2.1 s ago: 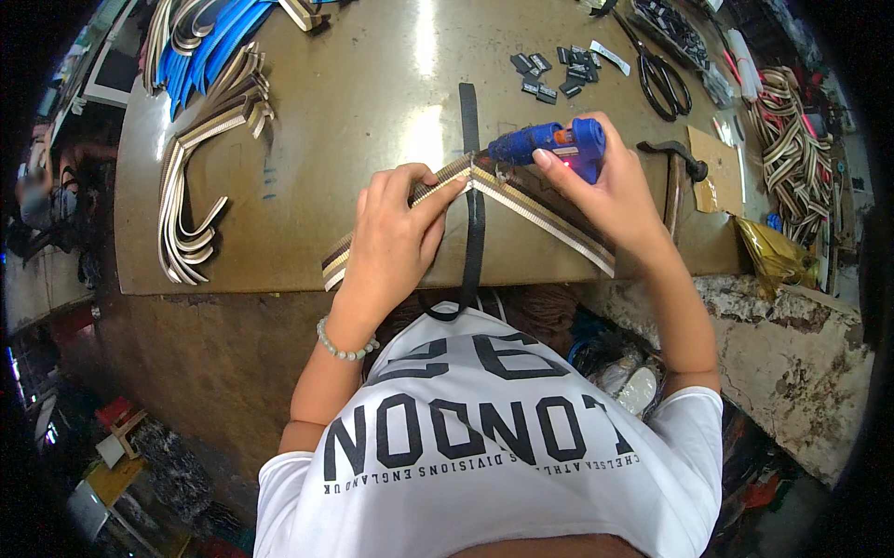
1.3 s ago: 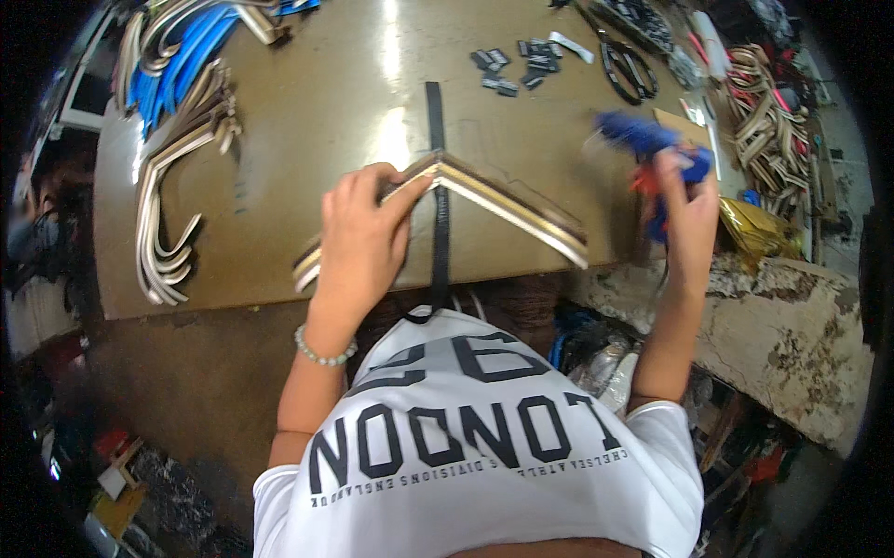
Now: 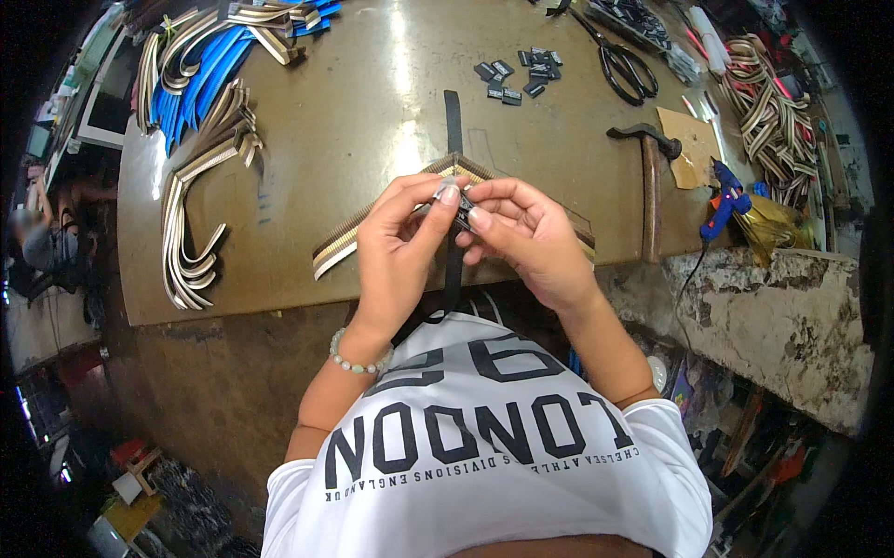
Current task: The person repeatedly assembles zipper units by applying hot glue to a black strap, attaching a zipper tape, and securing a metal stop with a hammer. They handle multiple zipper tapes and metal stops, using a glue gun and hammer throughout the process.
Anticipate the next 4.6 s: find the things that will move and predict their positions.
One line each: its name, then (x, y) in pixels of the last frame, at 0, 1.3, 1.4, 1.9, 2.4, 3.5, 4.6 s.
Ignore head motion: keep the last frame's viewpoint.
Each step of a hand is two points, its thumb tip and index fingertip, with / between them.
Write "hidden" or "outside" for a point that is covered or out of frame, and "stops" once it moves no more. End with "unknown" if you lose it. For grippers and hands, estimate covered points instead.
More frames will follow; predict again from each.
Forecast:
black strap: (454, 258) (454, 258) (454, 258) (454, 258) (454, 258) (454, 258) (476, 179)
white printed label: (458, 199) (555, 163) (501, 188) (489, 218) (478, 229) (448, 177) (443, 180)
black and white printed label strip: (447, 195) (412, 264) (444, 261) (431, 234) (421, 241) hidden hidden
left hand: (457, 198)/(462, 178) (403, 233)/(408, 218) (436, 217)/(459, 200) (467, 225)/(461, 221) (467, 231)/(462, 218) (438, 179)/(428, 173) (454, 178)/(441, 166)
right hand: (478, 205)/(465, 200) (578, 162)/(577, 149) (534, 201)/(536, 182) (500, 217)/(499, 196) (490, 228)/(478, 218) (457, 175)/(470, 169) (465, 152)/(454, 144)

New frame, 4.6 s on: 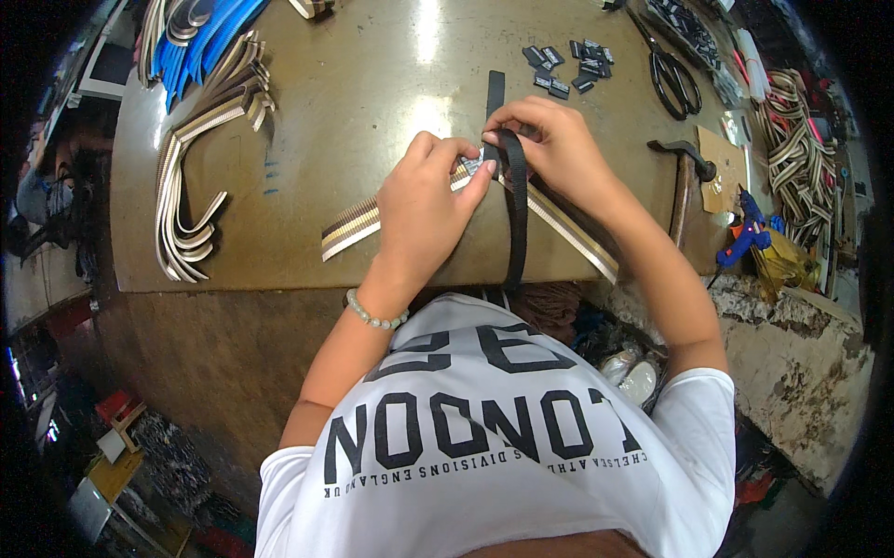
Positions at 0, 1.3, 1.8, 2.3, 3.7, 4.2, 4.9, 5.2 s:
claw hammer with wooden handle: (683, 184) (518, 181) (710, 201) (700, 196) (685, 211) stops
V-shaped brown striped tape: (492, 162) (473, 157) (479, 141) outside hidden hidden hidden hidden
black strap: (515, 174) (487, 77) (504, 75) hidden hidden hidden hidden hidden
black strap: hidden hidden hidden hidden (482, 97) (449, 108) (466, 149) (466, 138)
black and white printed label strip: hidden hidden hidden hidden (376, 212) (433, 259) (404, 198) (404, 200)
left hand: (486, 166)/(474, 151) (439, 136)/(445, 117) (457, 144)/(445, 128) unknown
right hand: (500, 139)/(490, 128) (504, 186)/(526, 193) (703, 195)/(701, 202) (692, 199)/(697, 214) (475, 89)/(454, 100) (457, 3)/outside (485, 134)/(447, 100) (497, 60)/(473, 17)

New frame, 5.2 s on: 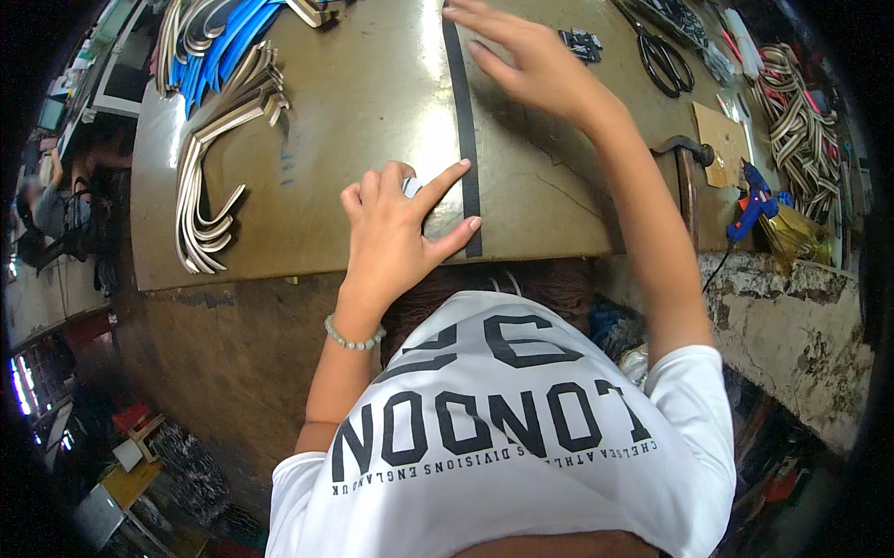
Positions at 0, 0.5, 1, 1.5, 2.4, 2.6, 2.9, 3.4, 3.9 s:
blue glue gun: (757, 198) (762, 204) (562, 123) (540, 99) (739, 164) stops
V-shaped brown striped tape: hidden hidden hidden hidden (197, 144) (185, 131) (520, 73) (466, 126) (464, 128)
black and white printed label strip: (412, 187) (413, 193) (417, 195) (418, 194) (400, 174) (392, 165) (373, 144) (429, 126) (430, 133)
left hand: (468, 224)/(464, 165) (466, 229)/(465, 172) (468, 231)/(467, 172) (471, 232)/(467, 174) (197, 146)/(184, 148) (181, 135)/(174, 140) (409, 94)/(381, 41) (455, 120)/(436, 117) (457, 127)/(433, 125)
right hand: (489, 51)/(463, 15) (749, 199)/(766, 215) (571, 140)/(586, 91) (537, 123)/(555, 71) (753, 205)/(749, 209) (727, 174)/(722, 161) (623, 135)/(618, 13) (483, 128)/(491, 111) (481, 133)/(477, 121)

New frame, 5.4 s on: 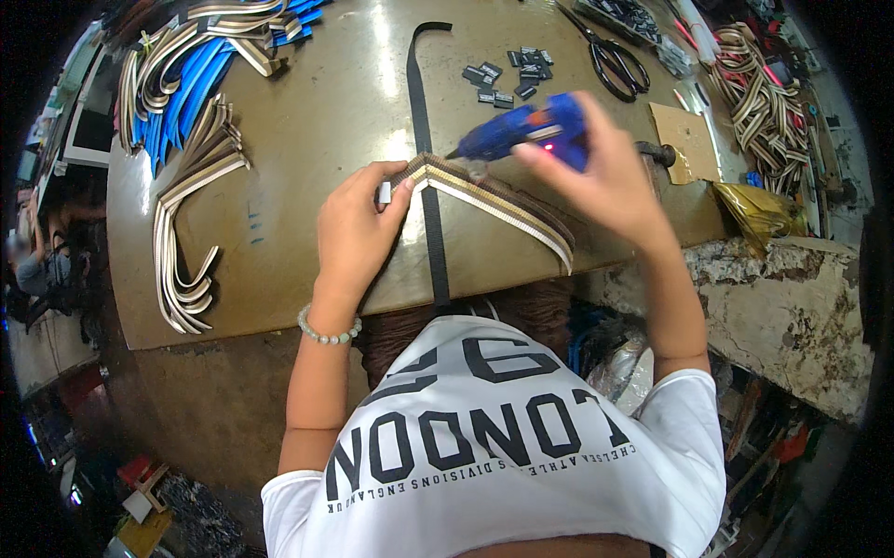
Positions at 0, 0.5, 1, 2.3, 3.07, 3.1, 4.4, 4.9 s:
blue glue gun: (534, 128) (495, 135) (659, 118) (718, 175) stops
black and white printed label strip: (384, 193) (389, 194) (389, 195) (409, 209) (377, 182) (380, 183) (393, 191) (396, 191)
small black tag: hidden hidden hidden (496, 130) (413, 163) (416, 167) hidden (418, 175)
left hand: (408, 184)/(400, 169) (410, 185)/(400, 171) (410, 184)/(401, 165) (435, 200)/(436, 183) (411, 173)/(392, 180) (411, 174)/(392, 182) (416, 181)/(411, 173) (424, 181)/(412, 169)
right hand: (537, 141)/(562, 108) (484, 159)/(514, 119) (655, 152)/(662, 141) (514, 132)/(506, 109) (479, 194)/(479, 181) (477, 198)/(479, 184) (441, 151)/(432, 146) (429, 150)/(431, 143)

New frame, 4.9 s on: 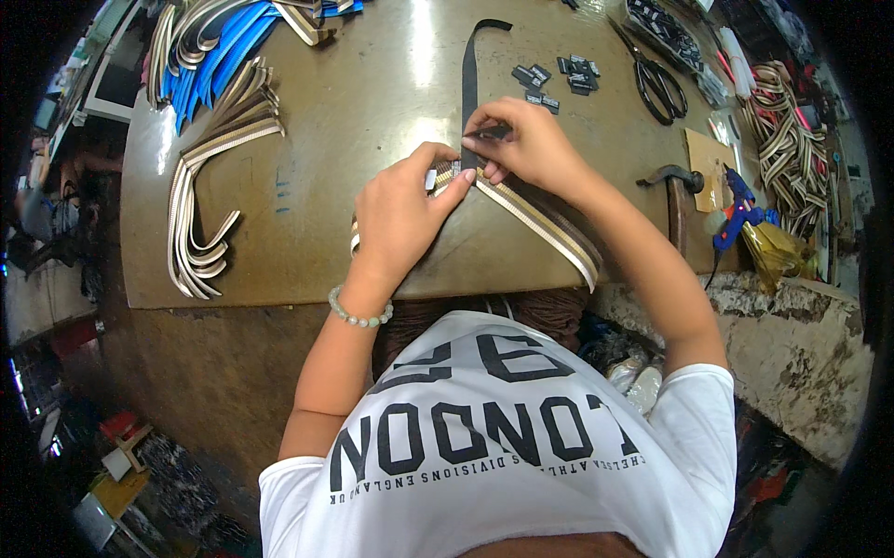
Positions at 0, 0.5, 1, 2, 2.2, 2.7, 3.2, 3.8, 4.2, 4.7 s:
blue glue gun: (740, 212) (740, 212) (740, 212) (740, 212) (740, 212) (740, 212) (740, 212) (740, 212) (740, 212) (573, 161)
claw hammer with wooden handle: (676, 206) (676, 206) (673, 192) (676, 176) (676, 198) stops
black strap: (471, 133) (469, 119) (472, 114) (493, 123) (512, 100) (496, 146) (479, 213) (499, 226) (501, 249) (501, 249)
V-shaped brown striped tape: (472, 172) (468, 171) (472, 171) (483, 183) (468, 155) (466, 211) (472, 185) (481, 182) stops
black and white printed label strip: (432, 179) (427, 194) (422, 209) hidden hidden hidden (440, 197) (447, 199) (452, 200) (442, 197)
left hand: (462, 172)/(451, 159) (450, 168)/(455, 146) (436, 194)/(431, 181) (464, 202)/(444, 188) (451, 186)/(464, 205) (451, 196)/(435, 189) (457, 183)/(445, 175) (460, 191)/(474, 171) (459, 181)/(462, 155) (461, 181)/(452, 158)
right hand: (469, 142)/(471, 136) (491, 217)/(465, 170) (650, 190)/(644, 201) (662, 185)/(678, 165) (541, 187)/(519, 162) (467, 190)/(459, 181) (477, 188)/(459, 138) (500, 268)/(479, 254) (736, 227)/(747, 245) (584, 179)/(601, 135)

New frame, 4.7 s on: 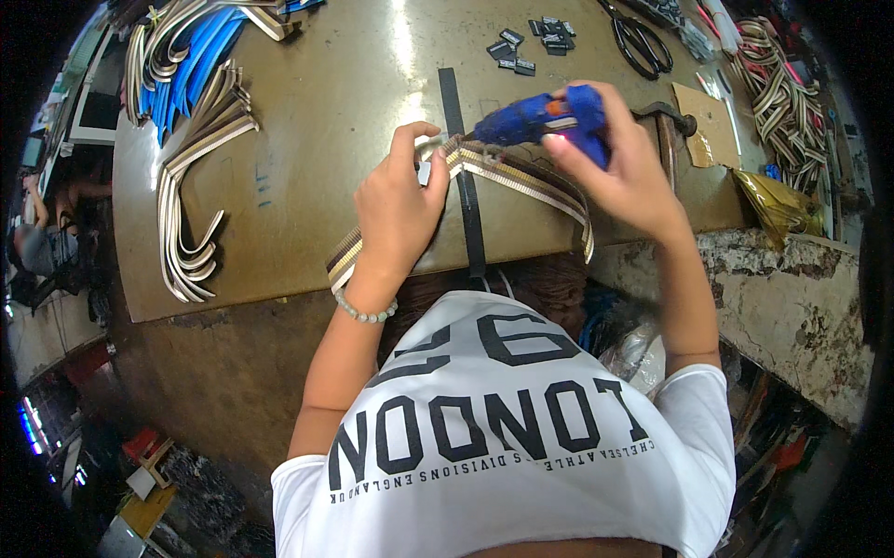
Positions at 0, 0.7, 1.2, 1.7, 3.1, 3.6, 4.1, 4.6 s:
blue glue gun: (552, 119) (569, 198) (742, 162) stops
black and white printed label strip: (423, 172) (423, 172) (428, 175) (482, 164) (497, 185) (477, 182) (464, 162) (460, 161)
left hand: (441, 153)/(429, 131) (440, 154)/(428, 131) (454, 153)/(440, 96) (459, 182)/(454, 160) (472, 185)/(472, 178) (462, 185)/(454, 187) (452, 156)/(427, 167) (445, 185)/(434, 171)
right hand: (565, 135)/(580, 91) (593, 196)/(594, 154) (677, 165)/(679, 171) (507, 165)/(513, 160) (522, 185)/(511, 153) (489, 187)/(489, 184) (470, 158)/(489, 166) (467, 155)/(487, 164)

